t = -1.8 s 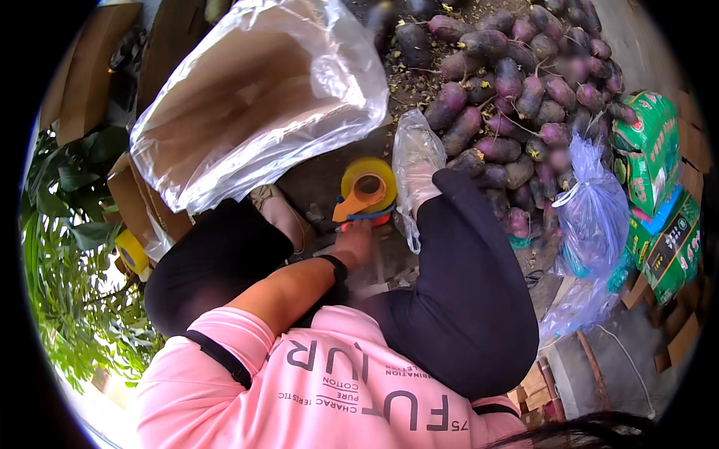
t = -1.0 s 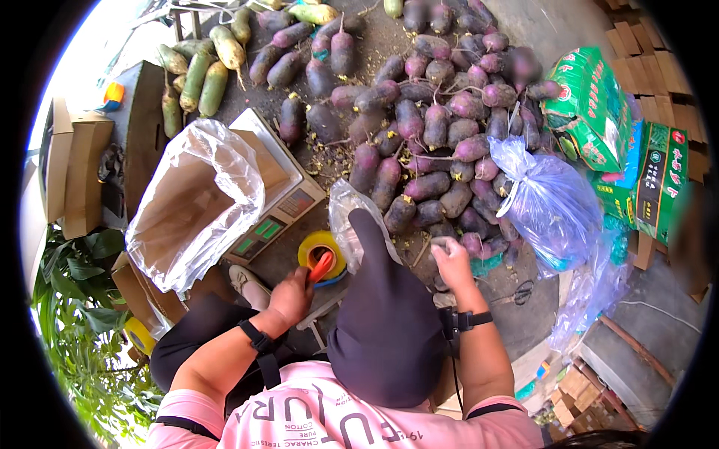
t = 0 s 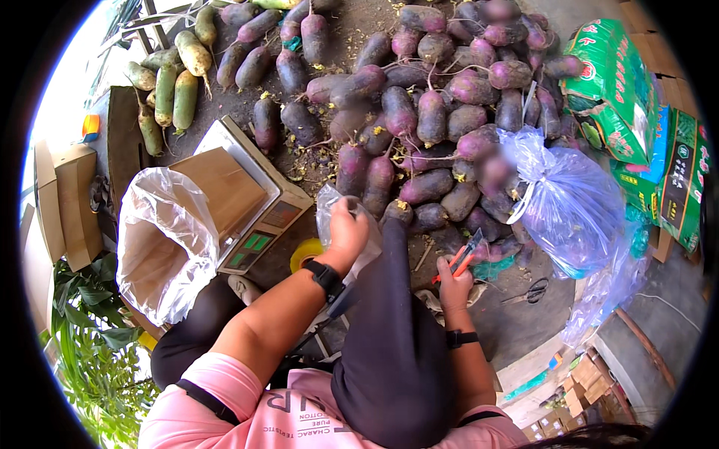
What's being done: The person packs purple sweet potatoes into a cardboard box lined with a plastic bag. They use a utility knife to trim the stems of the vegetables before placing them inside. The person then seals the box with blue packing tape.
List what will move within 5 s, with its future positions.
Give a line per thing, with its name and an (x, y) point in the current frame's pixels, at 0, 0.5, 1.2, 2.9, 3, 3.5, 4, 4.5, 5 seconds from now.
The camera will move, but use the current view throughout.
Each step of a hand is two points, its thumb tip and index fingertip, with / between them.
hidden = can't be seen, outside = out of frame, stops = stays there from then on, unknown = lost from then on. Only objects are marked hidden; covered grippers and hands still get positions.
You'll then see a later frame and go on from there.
orange utility knife: (460, 258) (441, 231) (424, 169) (395, 207) (392, 206) (409, 213) (405, 212) (408, 190) (391, 166)
purple root vegetable: (352, 171) (347, 155) (369, 183) (172, 249) (180, 239) (211, 214) (225, 222) hidden hidden
left hand: (359, 212)/(356, 203) (367, 166)/(343, 159) (369, 235)/(352, 191) (182, 266)/(183, 231) (192, 238)/(196, 209) (217, 225)/(226, 205) (241, 233)/(250, 204) (220, 218)/(224, 196) (163, 256)/(162, 242)
right hand: (439, 260)/(441, 260) (415, 239)/(419, 238) (387, 195)/(400, 171) (378, 208)/(386, 200) (377, 209)/(385, 199) (394, 215)/(400, 206) (389, 214)/(396, 206) (391, 194)/(406, 188) (376, 175)/(404, 161)

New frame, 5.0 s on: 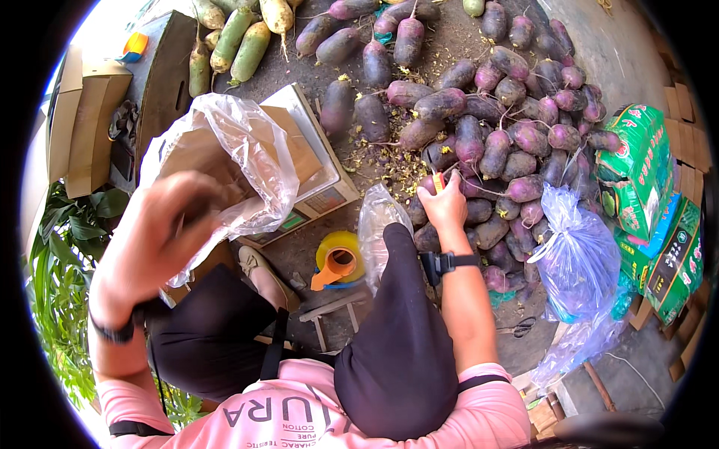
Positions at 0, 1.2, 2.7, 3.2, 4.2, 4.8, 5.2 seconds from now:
orange utility knife: (438, 182) (440, 207) (426, 229) (460, 252) (474, 222) (469, 234) (453, 227)
purple root vegetable: (425, 196) (406, 183) (239, 176) hidden hidden hidden hidden
purple root vegetable: (476, 211) (476, 211) (476, 211) (476, 211) (450, 210) (443, 200) (427, 204)
left hand: (217, 222)/(215, 204) (412, 204)/(405, 163) (270, 157)/(269, 138) (207, 186)/(214, 171) (430, 221)/(443, 197) (438, 222)/(445, 181) (417, 233)/(432, 191)
right hand: (423, 187)/(449, 180) (436, 212)/(452, 210) (415, 232)/(424, 232) (456, 250)/(459, 249) (468, 230)/(475, 218) (468, 239)/(477, 230) (459, 226)/(464, 224)

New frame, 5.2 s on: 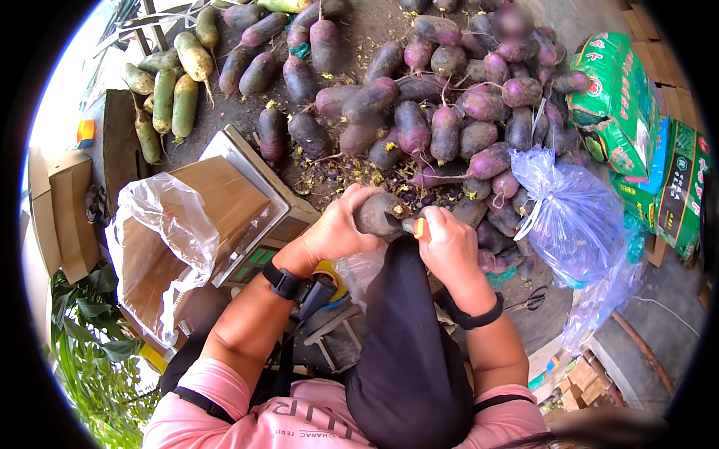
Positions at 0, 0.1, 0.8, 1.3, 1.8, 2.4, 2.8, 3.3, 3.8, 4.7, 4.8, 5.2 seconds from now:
orange utility knife: (417, 228) (407, 222) (415, 215) (407, 228) (413, 200) (447, 256) (427, 248) (393, 218) (415, 215) (409, 230) stops
purple root vegetable: (379, 213) (369, 215) (120, 301) (206, 226) hidden hidden hidden hidden (179, 245) stops
purple root vegetable: (438, 176) (438, 176) (438, 176) (438, 176) (438, 176) (434, 209) (340, 175) (348, 208) (236, 373) (196, 227) (197, 223) (206, 215)
left hand: (380, 243)/(386, 196) (369, 249)/(377, 202) (157, 315)/(133, 263) (225, 240)/(218, 193) (189, 261)/(190, 225) (346, 269)/(347, 263) (358, 173)/(357, 157) (367, 233)/(353, 184) (275, 415)/(263, 337) (217, 253)/(207, 220) (221, 258)/(211, 225) (221, 236)/(212, 214)
right hand: (424, 225)/(429, 223) (425, 218)/(426, 214) (405, 219)/(411, 213) (395, 230)/(400, 221) (412, 203)/(413, 188) (440, 243)/(438, 240) (413, 253)/(408, 230) (393, 215)/(399, 210) (409, 222)/(412, 217) (400, 234)/(402, 224) stops

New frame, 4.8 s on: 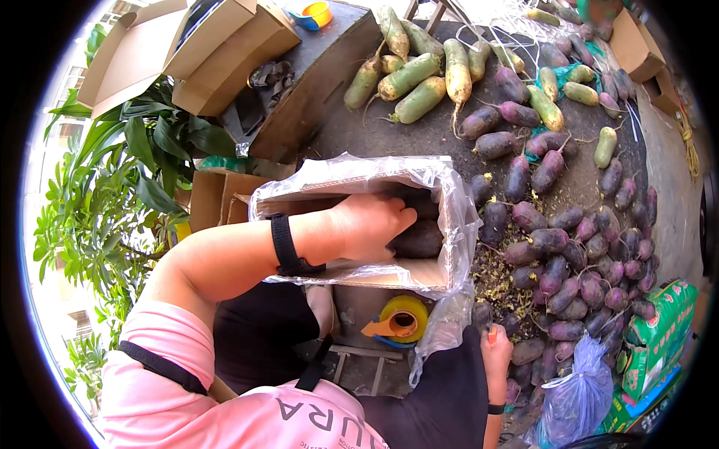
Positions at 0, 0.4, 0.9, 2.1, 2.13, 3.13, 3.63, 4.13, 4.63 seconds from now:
orange utility knife: (492, 335) (492, 336) hidden (501, 378) (505, 378) (520, 354) (522, 335) (512, 348) (504, 335)
purple root vegetable: (393, 213) (402, 213) (402, 206) hidden hidden hidden hidden (393, 189) (393, 189)
brownish purple root vegetable: (527, 351) (527, 351) (527, 351) (527, 351) (527, 351) (491, 314) (477, 330) (272, 281) (367, 230)
left hand: (385, 255)/(400, 224) (403, 241)/(404, 216) (401, 215)/(397, 205) (354, 198)/(348, 195) (351, 210)/(343, 207) (508, 337)/(535, 308) (499, 352)/(526, 324) (239, 365)/(274, 229) (345, 246)/(342, 200)

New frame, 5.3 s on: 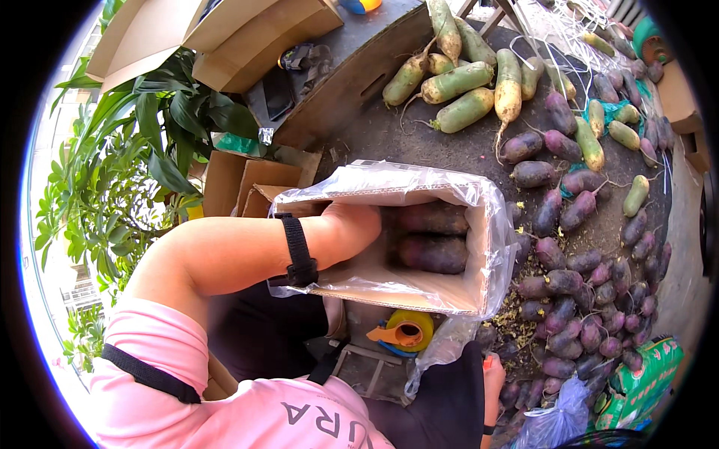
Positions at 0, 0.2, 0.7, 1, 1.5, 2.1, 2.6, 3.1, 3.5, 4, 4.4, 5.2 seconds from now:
orange utility knife: (488, 363) (488, 364) (485, 364) (485, 364) (488, 362) (485, 358) (484, 357) (484, 359) (477, 358) (516, 378) (523, 365) (478, 393)
cardboard box with plastic liner: (393, 239) (395, 254) (396, 236) (393, 254) (399, 233) (395, 260) (397, 240) (395, 260) (396, 246) (388, 235) stops
brownish purple root vegetable: (365, 233) (369, 240) (368, 231) (367, 236) (361, 240) (408, 263) (354, 244) (359, 248) hidden hidden hidden hidden
purple root vegetable: hidden hidden hidden hidden hidden hidden hidden hidden hidden (516, 382) (515, 372) (500, 369)
left hand: (366, 222)/(372, 209) (362, 236)/(366, 222) (381, 232)/(388, 215) (370, 239)/(379, 217) (343, 257)/(369, 235) (398, 278)/(413, 239) (355, 271)/(367, 229) (377, 272)/(382, 250) (338, 262)/(337, 251) (412, 374)/(439, 366) (413, 371)/(432, 359) (412, 350)/(425, 337)
right hand: (477, 360)/(486, 355) (477, 360)/(486, 356) (474, 359)/(483, 355) (475, 360)/(484, 355) (478, 358)/(486, 353) (476, 354)/(485, 349) (474, 352)/(483, 348) (474, 354)/(483, 349) (475, 356)/(476, 357) (516, 367)/(510, 370) (521, 354)/(516, 356) (485, 380)/(480, 382)

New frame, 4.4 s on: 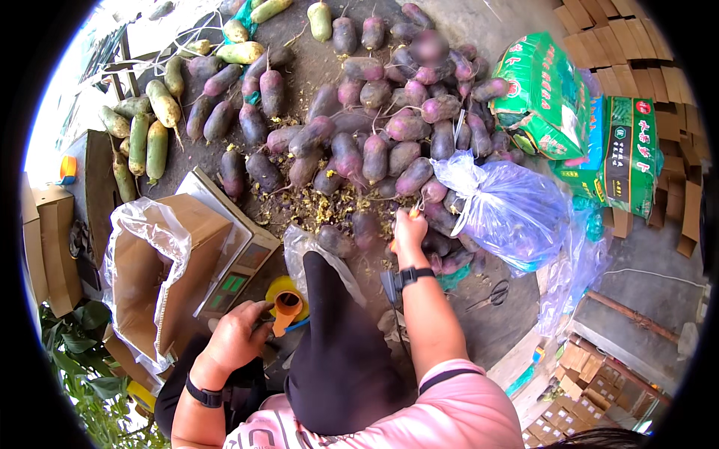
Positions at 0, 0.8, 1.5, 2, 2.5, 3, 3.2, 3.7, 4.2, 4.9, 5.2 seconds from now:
orange utility knife: (413, 212) (409, 272) (388, 172) (313, 166) (380, 127) (349, 125) (326, 177) (325, 225) (365, 241) (359, 234) (358, 239)
purple root vegetable: (411, 224) (395, 238) hidden hidden (359, 230) (359, 230) hidden hidden hidden hidden hidden
purple root vegetable: (375, 157) (375, 157) (377, 154) (313, 117) (308, 89) stops
dark purple root vegetable: (354, 120) (354, 120) (354, 120) (354, 120) (355, 122) (315, 132) (291, 176) (288, 219) (219, 334) (149, 316) (150, 309)
left hand: (271, 328)/(271, 306) (272, 314)/(272, 297) (278, 311)/(278, 294) (282, 313)/(282, 298) (294, 305)/(295, 293) (298, 247)/(279, 215) (315, 209)/(281, 162) (305, 240)/(286, 203) (240, 378)/(232, 318) (167, 304)/(153, 283) (163, 313)/(151, 289)
right hand: (399, 209)/(398, 215) (397, 258)/(399, 264) (363, 169)/(387, 171) (295, 130)/(318, 140) (347, 126)/(347, 121) (329, 149)/(325, 113) (303, 202)/(300, 158) (324, 221)/(319, 205) (351, 237)/(353, 233) (347, 241)/(349, 232) (350, 247)/(352, 237)

